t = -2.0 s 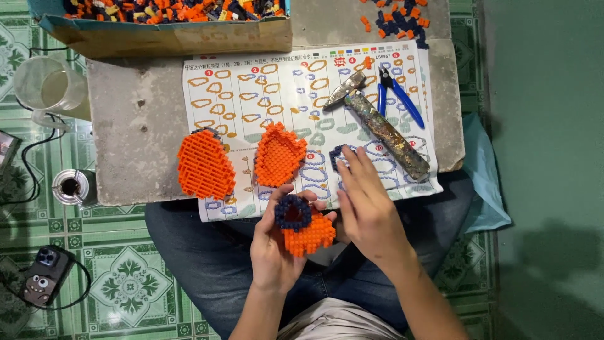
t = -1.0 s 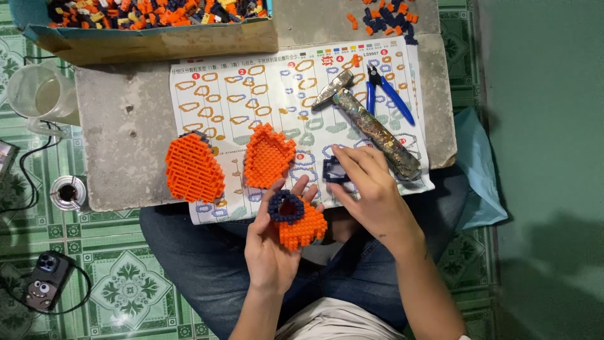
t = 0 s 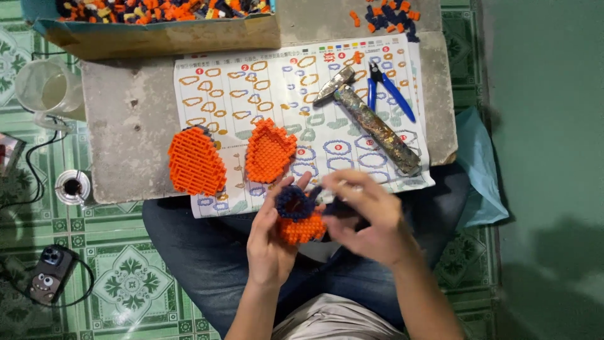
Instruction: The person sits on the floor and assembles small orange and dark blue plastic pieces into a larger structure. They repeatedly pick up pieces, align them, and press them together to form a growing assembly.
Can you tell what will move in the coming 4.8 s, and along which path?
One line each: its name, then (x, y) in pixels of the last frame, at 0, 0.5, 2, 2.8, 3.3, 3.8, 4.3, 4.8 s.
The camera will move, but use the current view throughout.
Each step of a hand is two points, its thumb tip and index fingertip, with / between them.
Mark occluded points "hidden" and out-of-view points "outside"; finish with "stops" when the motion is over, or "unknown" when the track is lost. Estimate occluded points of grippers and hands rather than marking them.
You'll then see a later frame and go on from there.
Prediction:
orange block foot with dark blue cuff: (299, 216) (307, 220) (317, 226) (317, 229) (320, 229) (321, 230) (319, 230) (320, 244)
dark blue block ring: (338, 207) (306, 211) (315, 217) (311, 206) (315, 210) (316, 211) (316, 212) (334, 230)
left hand: (277, 212)/(293, 177) (311, 238)/(305, 186) (312, 240)/(316, 192) (292, 207)/(310, 184) (297, 217)/(312, 184) (299, 223)/(315, 187) (298, 223)/(317, 187) (299, 232)/(325, 202)
right hand: (324, 218)/(325, 181) (318, 233)/(319, 208) (319, 244)/(329, 207) (321, 231)/(315, 191) (322, 235)/(319, 195) (324, 233)/(318, 198) (324, 238)/(325, 193) (355, 248)/(341, 207)

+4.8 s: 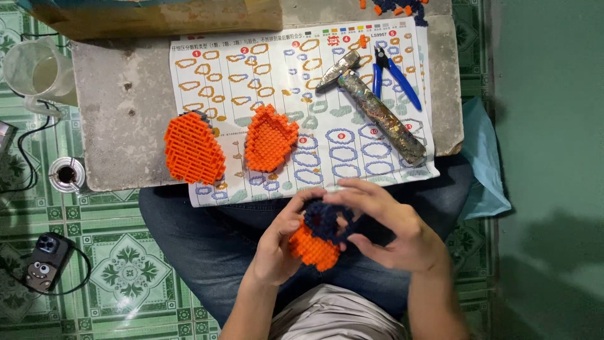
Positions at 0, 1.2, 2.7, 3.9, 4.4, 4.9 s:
orange block foot with dark blue cuff: (318, 235) (320, 249) (318, 236) (318, 247) (325, 237) (316, 221)
dark blue block ring: (333, 221) (332, 232) (340, 219) (331, 230) (337, 222) (330, 205)
left hand: (298, 223)/(325, 191) (320, 231)/(334, 205) (324, 232)/(326, 205) (320, 243)/(336, 216) (325, 234)/(339, 201) (318, 211)/(323, 191)
right hand: (354, 239)/(341, 198) (346, 252)/(324, 206) (329, 238)/(337, 199) (351, 251)/(338, 237) (353, 243)/(346, 226) (347, 227)/(341, 201)

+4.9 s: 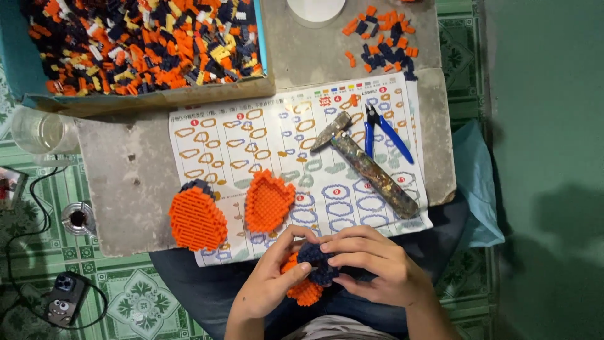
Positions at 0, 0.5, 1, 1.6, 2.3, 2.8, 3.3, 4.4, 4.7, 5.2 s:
orange block foot with dark blue cuff: (309, 275) (293, 259) (275, 247) (267, 259) (290, 276) (278, 273) (276, 270) (280, 277) stops
dark blue block ring: (321, 263) (310, 243) (327, 204) (331, 193) (330, 199) (334, 221) (328, 234) (299, 262) (299, 267) (298, 268)
hollow orange block shell: (269, 201) (269, 201) (247, 192) (242, 195) (283, 211) (288, 212) stops
small hammer with worn handle: (367, 168) (367, 168) (367, 168) (361, 155) (372, 165) stops
left hand: (311, 266)/(316, 241) (293, 247)/(300, 206) (276, 239)/(277, 194) (267, 253)/(258, 202) (293, 268)/(297, 223) (281, 271)/(291, 241) (278, 272)/(282, 238) (283, 281)/(287, 242) (289, 284)/(291, 251) (294, 298)/(294, 252)
right hand: (337, 282)/(331, 263) (327, 261)/(320, 241) (339, 226)/(337, 205) (342, 215)/(343, 191) (337, 221)/(340, 203) (343, 243)/(346, 223) (339, 256)/(342, 236) (312, 284)/(308, 264) (315, 289)/(308, 271) (311, 289)/(308, 273)

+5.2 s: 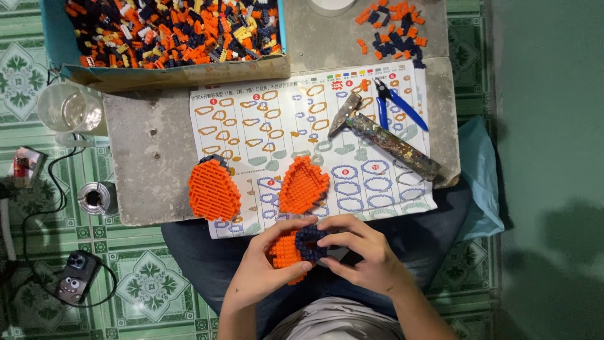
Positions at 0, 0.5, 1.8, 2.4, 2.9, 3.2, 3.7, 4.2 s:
orange block foot with dark blue cuff: (293, 253) (302, 262) (305, 245) (301, 248) (303, 239) stops
dark blue block ring: (312, 242) (319, 252) (324, 236) (348, 228) (339, 227) (328, 227) (324, 220) (323, 225)
left hand: (309, 270)/(309, 227) (316, 276)/(320, 232) (323, 260)/(318, 218) (315, 259)/(308, 225) (315, 256)/(312, 219) (312, 256)/(314, 219) (321, 246)/(314, 216) (318, 254)/(316, 218)
right hand: (325, 264)/(323, 246) (331, 271)/(331, 246) (333, 250)/(338, 224) (362, 232)/(363, 216) (350, 234)/(353, 204) (345, 229)/(342, 219) (337, 226)/(337, 215) (339, 233)/(339, 226)

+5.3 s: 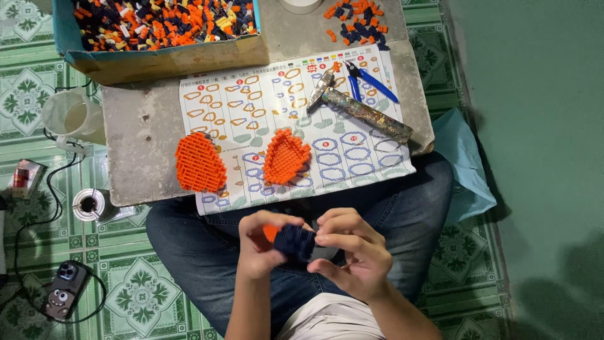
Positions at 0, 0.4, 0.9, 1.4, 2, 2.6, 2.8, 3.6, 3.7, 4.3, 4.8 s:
orange block foot with dark blue cuff: (288, 240) (293, 236) (299, 248) (305, 259) (319, 225) (328, 216) (327, 220) (337, 216) (341, 214) (338, 213) (333, 209)
dark blue block ring: (298, 243) (300, 227) (312, 242) hidden hidden hidden hidden hidden hidden hidden hidden
orange block foot with dark blue cuff and flat sole: (201, 162) (201, 162) (201, 162) (201, 162) (214, 167) (282, 236) (283, 241) (289, 229) (290, 225) (283, 230) (277, 232)
left hand: (287, 259)/(280, 224) (284, 223)/(300, 204) (299, 232)/(318, 222) (296, 232)/(311, 217) (244, 181)/(197, 146) (293, 266)/(271, 207) (297, 270)/(266, 219) (317, 245)/(274, 215) (319, 238)/(275, 205) (316, 234)/(261, 219) (315, 236)/(262, 216)
right hand: (308, 268)/(317, 242) (310, 249)/(313, 222) (313, 264)/(309, 240) (320, 275)/(321, 246) (325, 239)/(334, 211) (331, 242)/(351, 233) (327, 250)/(347, 246) (339, 238)/(356, 229) (339, 233)/(356, 219) (337, 228)/(354, 209) (335, 227)/(351, 205)

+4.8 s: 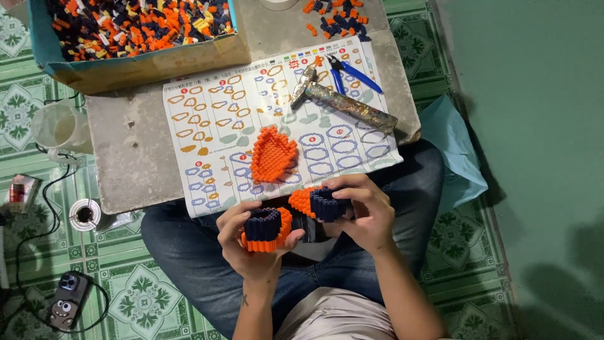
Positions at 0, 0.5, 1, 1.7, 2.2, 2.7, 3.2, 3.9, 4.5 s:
orange block foot with dark blue cuff: (318, 203) (326, 207) (328, 210) (322, 204) (314, 199) (277, 201) (259, 181) (289, 178) (289, 181)
dark blue block ring: hidden hidden hidden hidden hidden (277, 193) (321, 147) (301, 168) (294, 188)
orange block foot with dark blue cuff and flat sole: (265, 229) (266, 227) (272, 227) (250, 219) (213, 163) (222, 161) stops
left hand: (303, 230)/(247, 214) (298, 229)/(252, 207) (306, 236)/(257, 203) (280, 235)/(235, 208) (228, 177)/(187, 158) (295, 210)/(270, 170) (272, 201)/(252, 165) (306, 198)/(290, 159) (301, 206)/(296, 166)
right hand: (322, 221)/(335, 197) (318, 229)/(330, 200) (317, 227)/(324, 201) (321, 224)/(329, 198) (308, 213)/(321, 188) (293, 203)/(283, 185) (325, 167)/(321, 154) (301, 191)/(306, 185) (303, 200)/(300, 173)

